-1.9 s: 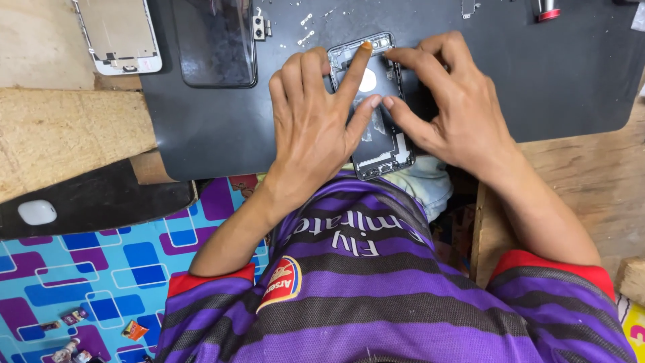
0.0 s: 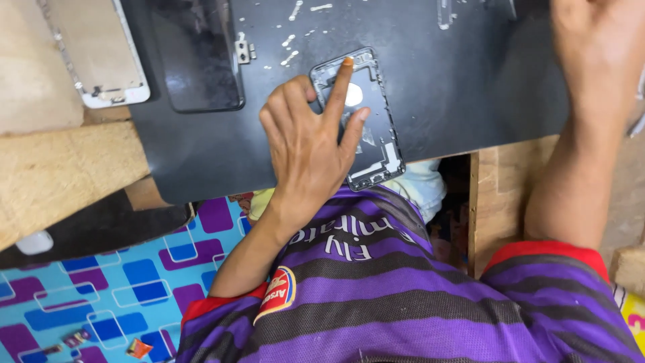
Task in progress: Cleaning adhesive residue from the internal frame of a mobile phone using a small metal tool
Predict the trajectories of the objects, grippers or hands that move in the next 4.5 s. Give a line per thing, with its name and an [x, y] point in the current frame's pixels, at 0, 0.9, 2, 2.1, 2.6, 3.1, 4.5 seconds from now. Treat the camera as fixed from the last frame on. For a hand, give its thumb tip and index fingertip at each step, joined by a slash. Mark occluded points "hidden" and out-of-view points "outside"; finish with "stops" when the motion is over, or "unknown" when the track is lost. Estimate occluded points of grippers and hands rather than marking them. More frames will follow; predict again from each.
silver precision screwdriver with red cap: hidden hidden hidden [348, 10] [389, 13] [392, 9] [426, 109]

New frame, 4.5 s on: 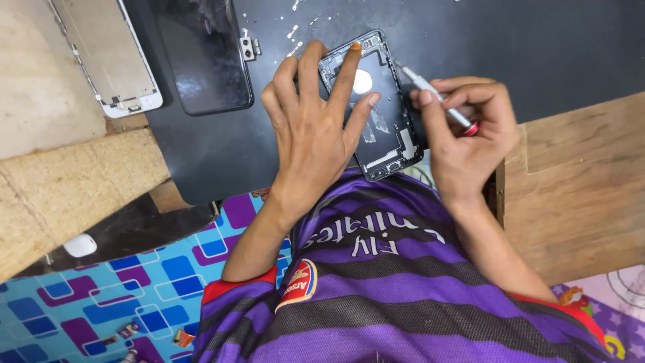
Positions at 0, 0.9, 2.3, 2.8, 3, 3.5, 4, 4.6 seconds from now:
silver precision screwdriver with red cap: [436, 97] [404, 96] [403, 102] [403, 105] [404, 104] [418, 96] [405, 97] [401, 95]
right hand: [428, 86]/[450, 103] [398, 89]/[407, 105] [404, 101]/[417, 116] [402, 104]/[416, 117] [402, 104]/[416, 117] [417, 93]/[423, 103] [407, 97]/[406, 104] [406, 95]/[405, 104]

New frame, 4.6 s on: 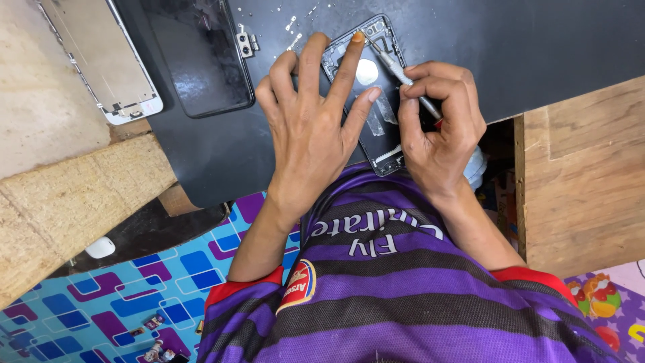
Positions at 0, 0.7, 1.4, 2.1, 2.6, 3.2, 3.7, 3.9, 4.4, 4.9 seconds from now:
silver precision screwdriver with red cap: [407, 83] [406, 82] [406, 82] [408, 82] [418, 83] [441, 58] [445, 61] [426, 83] [409, 82] [407, 81]
right hand: [412, 83]/[412, 93] [413, 85]/[410, 95] [413, 86]/[409, 95] [414, 84]/[412, 95] [421, 82]/[421, 93] [449, 67]/[446, 76] [450, 68]/[448, 81] [429, 83]/[432, 94] [415, 85]/[414, 95] [414, 83]/[412, 94]

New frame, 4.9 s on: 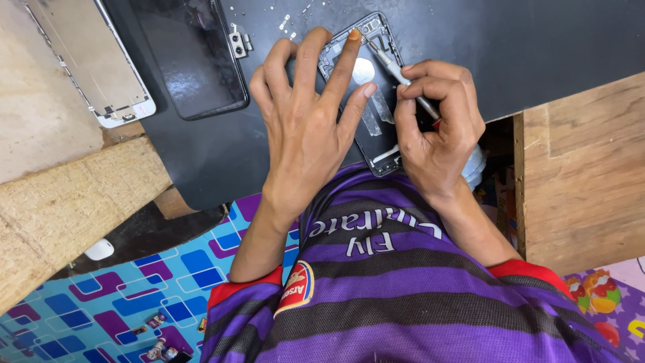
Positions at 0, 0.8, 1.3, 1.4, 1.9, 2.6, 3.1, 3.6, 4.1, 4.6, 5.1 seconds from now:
silver precision screwdriver with red cap: [404, 81] [400, 79] [396, 79] [395, 78] [390, 77] [390, 77] [389, 75] [391, 73] [553, 49] [414, 26] [277, 2]
left hand: [369, 81]/[355, 36] [373, 87]/[356, 37] [372, 87]/[354, 39] [372, 87]/[354, 39] [371, 85]/[354, 39] [370, 86]/[353, 38] [370, 88]/[352, 40] [370, 88]/[353, 40] [371, 98]/[352, 58] [383, 100]/[353, 51] [390, 105]/[345, 51]
right hand: [411, 83]/[409, 94] [401, 83]/[401, 83] [396, 83]/[397, 83] [392, 79]/[398, 81] [386, 72]/[394, 76] [385, 66]/[392, 75] [382, 65]/[391, 76] [381, 65]/[393, 75] [550, 73]/[557, 28] unknown

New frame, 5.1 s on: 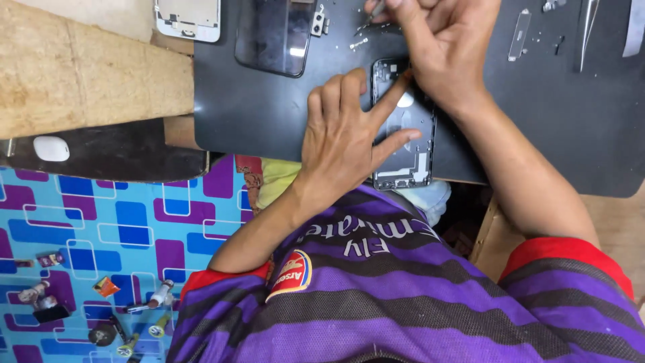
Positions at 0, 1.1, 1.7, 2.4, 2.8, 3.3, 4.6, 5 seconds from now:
silver precision screwdriver with red cap: [383, 5] [450, 6] [481, 27] [483, 27] [480, 30] [482, 36] [452, 44] [474, 41]
right hand: outside/[389, 6] outside [525, 10]/[562, 18] [526, 12]/[567, 20] [521, 15]/[568, 23] [456, 44]/[544, 13] [442, 53]/[487, 27] [455, 46]/[522, 24]

